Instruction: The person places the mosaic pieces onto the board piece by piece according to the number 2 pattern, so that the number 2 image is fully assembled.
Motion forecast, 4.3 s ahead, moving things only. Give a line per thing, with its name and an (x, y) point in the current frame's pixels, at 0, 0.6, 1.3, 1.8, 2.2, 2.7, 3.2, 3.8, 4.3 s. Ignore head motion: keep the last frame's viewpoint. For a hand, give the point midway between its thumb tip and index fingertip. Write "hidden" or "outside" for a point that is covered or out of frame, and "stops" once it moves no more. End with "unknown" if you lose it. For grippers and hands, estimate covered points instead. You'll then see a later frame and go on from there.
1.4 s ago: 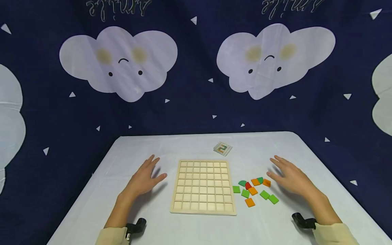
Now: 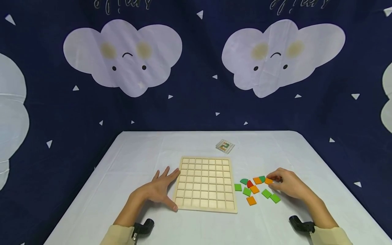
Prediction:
orange square tile: (269, 181) (269, 181) (259, 174) (249, 170) (243, 169) (235, 169) (228, 170) (221, 169) (218, 172)
right hand: (269, 182) (269, 181) (257, 174) (249, 171) (243, 170) (235, 170) (228, 170) (221, 170) (217, 171)

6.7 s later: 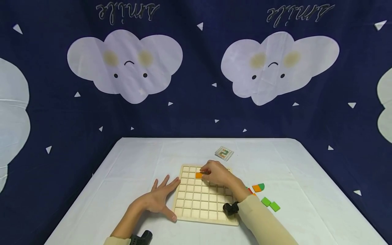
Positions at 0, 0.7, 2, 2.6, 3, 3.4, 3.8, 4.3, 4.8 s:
light green square tile: (238, 195) (238, 195) (238, 195) (239, 195) (239, 195) (240, 189) (236, 184) (230, 179) (225, 176)
right hand: (201, 175) (217, 173) (234, 187) (237, 197) (239, 196) (239, 190) (235, 184) (229, 180) (225, 176)

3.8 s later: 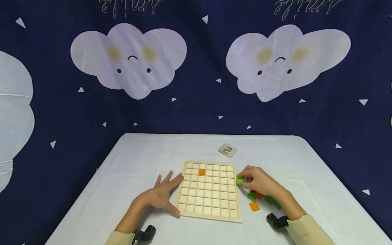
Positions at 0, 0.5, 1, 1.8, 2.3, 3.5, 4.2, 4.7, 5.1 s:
light green square tile: (239, 182) (233, 177) (228, 174) (219, 173) (214, 173) (209, 173) stops
right hand: (239, 182) (233, 177) (228, 174) (219, 173) (213, 173) (209, 174) (225, 170) (237, 172) (244, 174)

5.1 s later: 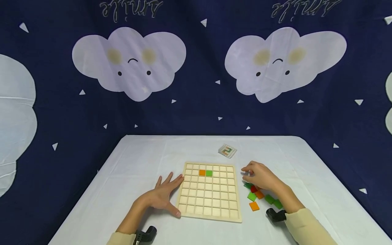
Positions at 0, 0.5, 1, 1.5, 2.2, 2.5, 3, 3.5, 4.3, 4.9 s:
dark green quarter-circle tile: (266, 183) (266, 183) (266, 183) (266, 183) (266, 182) (268, 180) (268, 180) (266, 179) (259, 173) (252, 169)
right hand: (243, 174) (254, 177) (262, 181) (264, 180) (266, 180) (267, 181) (268, 181) (266, 179) (259, 174) (252, 171)

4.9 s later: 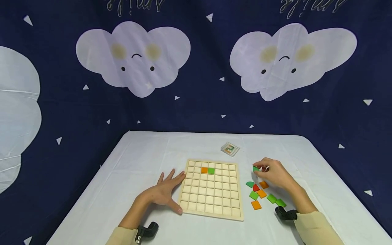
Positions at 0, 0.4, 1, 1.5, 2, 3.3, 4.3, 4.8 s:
dark green quarter-circle tile: (255, 169) (250, 168) (244, 170) (240, 169) (237, 168) (223, 169) (217, 171) (217, 172)
right hand: (254, 170) (249, 169) (243, 171) (239, 170) (235, 170) (221, 171) (217, 173) (217, 173)

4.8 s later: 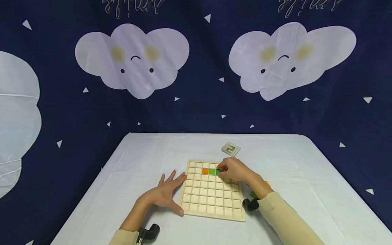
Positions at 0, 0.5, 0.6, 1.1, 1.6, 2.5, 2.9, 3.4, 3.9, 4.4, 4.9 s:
right hand: (218, 173) (225, 167) (228, 167) (235, 171) (241, 175) (249, 182) (251, 187) (254, 192) (250, 190) (249, 197) (250, 195)

